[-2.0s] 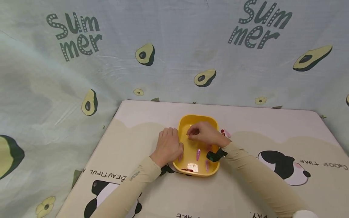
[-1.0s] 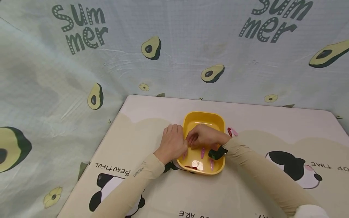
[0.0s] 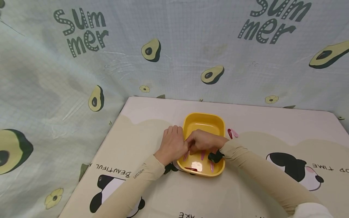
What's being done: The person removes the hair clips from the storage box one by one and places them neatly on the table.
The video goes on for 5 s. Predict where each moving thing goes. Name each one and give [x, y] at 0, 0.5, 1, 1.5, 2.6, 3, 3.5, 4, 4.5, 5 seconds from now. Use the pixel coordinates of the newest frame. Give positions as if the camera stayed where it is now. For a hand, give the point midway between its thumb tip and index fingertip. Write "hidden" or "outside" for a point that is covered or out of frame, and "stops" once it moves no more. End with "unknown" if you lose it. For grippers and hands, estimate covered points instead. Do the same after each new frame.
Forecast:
light pink hair clip: [186, 156] [187, 155] [189, 154] hidden [196, 146] [200, 140] [206, 132] [216, 128] [226, 127] [235, 127]
right hand: [185, 153] [185, 154] [186, 153] [187, 152] [193, 145] [198, 140] [205, 134] [214, 129] [223, 127] [232, 127]

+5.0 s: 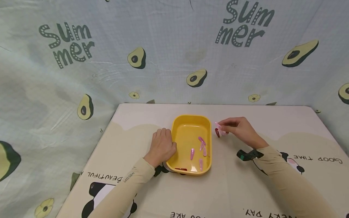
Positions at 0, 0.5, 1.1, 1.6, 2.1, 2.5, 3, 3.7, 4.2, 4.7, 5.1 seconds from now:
light pink hair clip: [219, 126] [222, 128] [224, 129] [225, 130] [225, 131] [224, 132] [224, 132] hidden hidden hidden hidden
right hand: [217, 126] [220, 129] [223, 130] [224, 131] [225, 131] [225, 130] [217, 125] [200, 128] [189, 132] [182, 136] [180, 140]

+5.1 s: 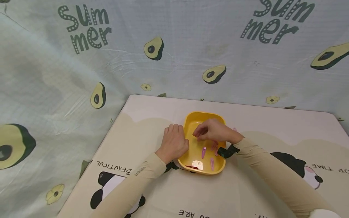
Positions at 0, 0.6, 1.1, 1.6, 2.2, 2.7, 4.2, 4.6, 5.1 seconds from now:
bright pink hair clip: [203, 152] [203, 152] [203, 152] [203, 153] [200, 152] [197, 146] [205, 137] [210, 136] [217, 132]
right hand: [194, 138] [194, 144] [196, 148] [197, 149] [196, 149] [196, 147] [202, 137] [207, 135] [214, 131]

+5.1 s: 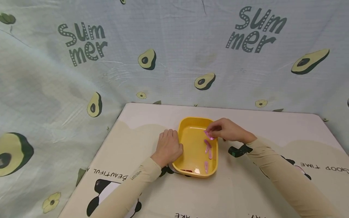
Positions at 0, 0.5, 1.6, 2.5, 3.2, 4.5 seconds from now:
bright pink hair clip: [209, 135] [218, 134] [230, 131] [233, 133] [233, 134] [231, 136]
right hand: [206, 134] [214, 132] [227, 130] [231, 132] [229, 133] [225, 126]

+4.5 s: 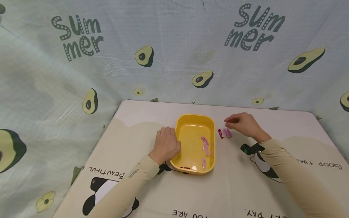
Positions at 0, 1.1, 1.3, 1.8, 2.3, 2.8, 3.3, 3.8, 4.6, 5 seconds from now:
right hand: [223, 123] [200, 129] [198, 129] [197, 130] [197, 134] [197, 138] [196, 139] stops

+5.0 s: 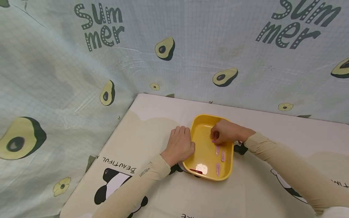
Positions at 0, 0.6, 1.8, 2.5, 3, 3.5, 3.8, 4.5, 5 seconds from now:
bright pink hair clip: [216, 142] [215, 139] [219, 134] [232, 131] [243, 128] [251, 130] [254, 131] [254, 135] [255, 137]
right hand: [211, 142] [210, 141] [214, 134] [227, 129] [238, 126] [247, 127] [250, 129] [252, 131] [251, 134]

